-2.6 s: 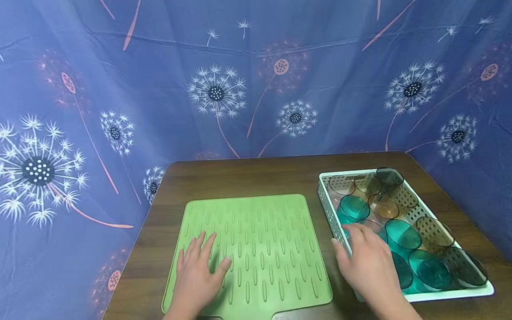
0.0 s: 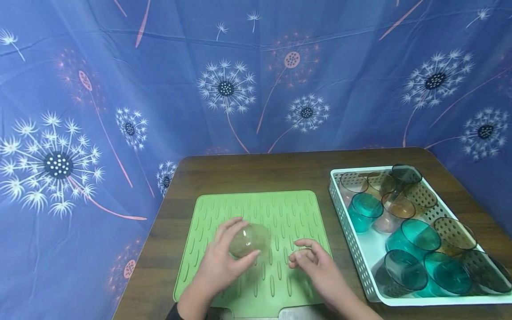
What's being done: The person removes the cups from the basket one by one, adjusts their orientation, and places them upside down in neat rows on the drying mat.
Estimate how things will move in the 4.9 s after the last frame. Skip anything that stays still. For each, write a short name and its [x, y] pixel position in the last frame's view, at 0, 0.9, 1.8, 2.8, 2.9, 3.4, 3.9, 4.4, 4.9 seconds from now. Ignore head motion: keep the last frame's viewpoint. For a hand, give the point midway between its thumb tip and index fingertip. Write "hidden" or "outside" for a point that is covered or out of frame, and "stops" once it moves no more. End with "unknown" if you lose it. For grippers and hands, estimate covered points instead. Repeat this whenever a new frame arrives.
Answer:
pink translucent cup: [251, 243] [211, 199] [208, 201] stops
dark grey translucent cup: [400, 274] [400, 274] [393, 264] [304, 258] [297, 262] [286, 260] [244, 203] [242, 195] [244, 196]
teal translucent cup: [442, 274] [442, 274] [442, 274] [442, 274] [442, 274] [442, 274] [442, 274] [442, 274] [441, 287]
left hand: [253, 239] [213, 190] [203, 189] [279, 258] [285, 265] [285, 257] [249, 199] [246, 190] [247, 190]
right hand: [296, 250] [352, 250] [395, 275] [325, 254] [316, 256] [307, 258] [366, 247] [420, 257] [428, 272]

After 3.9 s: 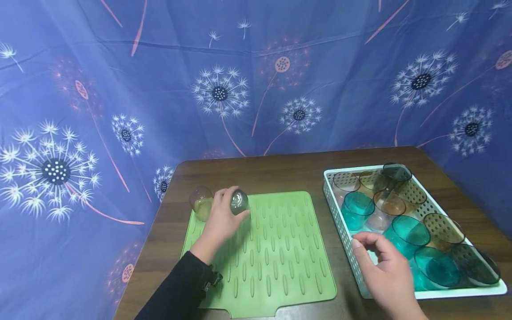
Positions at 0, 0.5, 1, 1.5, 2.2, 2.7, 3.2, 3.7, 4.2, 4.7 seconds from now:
teal translucent cup: [433, 269] [433, 269] [414, 271] [407, 272] [389, 245] [321, 262] [299, 271] [276, 217] [273, 198] [271, 197]
left hand: [244, 200] [241, 192] [242, 192] [250, 198] [279, 229] [303, 266] [309, 271] [282, 213] [276, 195] [273, 193]
right hand: [356, 242] [410, 251] [419, 266] [424, 271] [410, 246] [340, 250] [314, 258] [337, 260] [383, 239] [403, 245]

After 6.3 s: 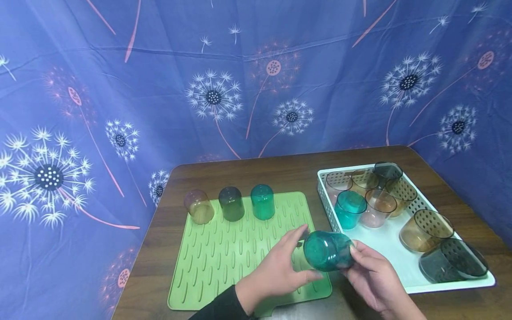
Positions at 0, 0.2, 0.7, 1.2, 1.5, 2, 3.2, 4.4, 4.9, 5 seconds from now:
teal translucent cup: [328, 251] [317, 254] [310, 242] [302, 203] [301, 197] [296, 198] stops
teal translucent cup: [350, 209] [350, 209] [350, 209] [350, 209] [350, 209] [350, 209] [358, 212] [254, 246] [205, 224] [203, 223]
left hand: [318, 251] [323, 257] [317, 242] [305, 202] [301, 197] [296, 197] [264, 246] [262, 244] [204, 219] [203, 219]
right hand: [349, 246] [335, 250] [324, 250] [329, 264] [340, 267] [352, 248] [365, 226] [288, 254] [301, 251] [302, 252]

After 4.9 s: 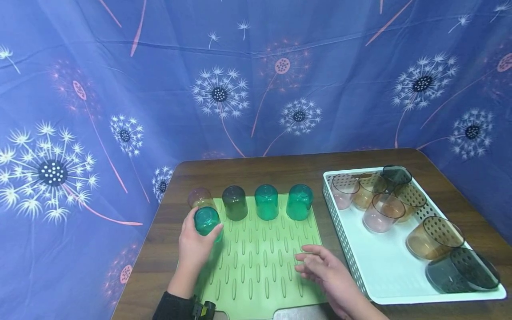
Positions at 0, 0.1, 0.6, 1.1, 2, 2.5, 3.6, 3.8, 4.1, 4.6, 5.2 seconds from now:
dark grey translucent cup: [462, 272] [462, 272] [462, 272] [476, 265] [460, 247] [326, 259] [240, 226] [239, 223] [238, 223] [240, 224] [239, 228]
amber translucent cup: [434, 238] [434, 238] [434, 238] [434, 238] [434, 238] [434, 238] [434, 238] [434, 238] [434, 238] [433, 240] [427, 229]
left hand: [208, 219] [206, 218] [204, 219] [196, 214] [203, 219] [262, 248] [242, 223] [239, 221] [238, 221] [240, 221] [265, 232]
right hand: [306, 255] [307, 256] [376, 237] [455, 263] [484, 252] [343, 253] [317, 265] [334, 260] [408, 230] [431, 246] [453, 236]

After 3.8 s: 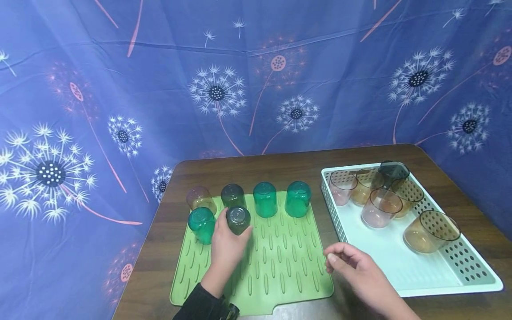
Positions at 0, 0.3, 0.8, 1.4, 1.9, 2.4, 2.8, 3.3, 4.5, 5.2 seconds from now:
amber translucent cup: [430, 232] [430, 232] [429, 235] [423, 224] [328, 240] [299, 252] [277, 229] [272, 222] [268, 224] [268, 224]
pink translucent cup: [381, 208] [381, 208] [381, 208] [381, 208] [381, 208] [381, 208] [381, 208] [381, 208] [391, 213] [325, 250]
left hand: [238, 219] [237, 219] [238, 219] [263, 229] [288, 247] [304, 253] [282, 229] [274, 222] [279, 226] [320, 259]
right hand: [332, 256] [405, 225] [428, 241] [449, 231] [352, 243] [310, 247] [332, 240] [353, 245] [411, 217] [352, 249]

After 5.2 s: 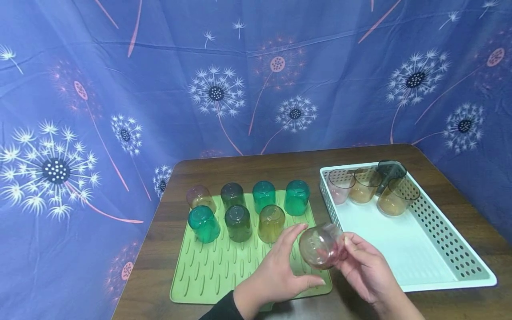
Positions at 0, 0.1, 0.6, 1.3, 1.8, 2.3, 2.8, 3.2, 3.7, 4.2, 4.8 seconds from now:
pink translucent cup: [322, 246] [314, 250] [322, 234] [304, 223] [305, 223] [297, 224] stops
amber translucent cup: [365, 186] [365, 186] [365, 186] [365, 186] [365, 186] [360, 189] [358, 196] [356, 187] [289, 255] [209, 249] [201, 259]
left hand: [318, 255] [320, 256] [320, 235] [310, 221] [310, 221] [306, 232] [298, 235] [303, 236] [291, 258] [210, 249] [206, 251]
right hand: [348, 245] [337, 247] [360, 239] [358, 245] [372, 226] [381, 194] [379, 199] [378, 200] [313, 257] [305, 262] [333, 234]

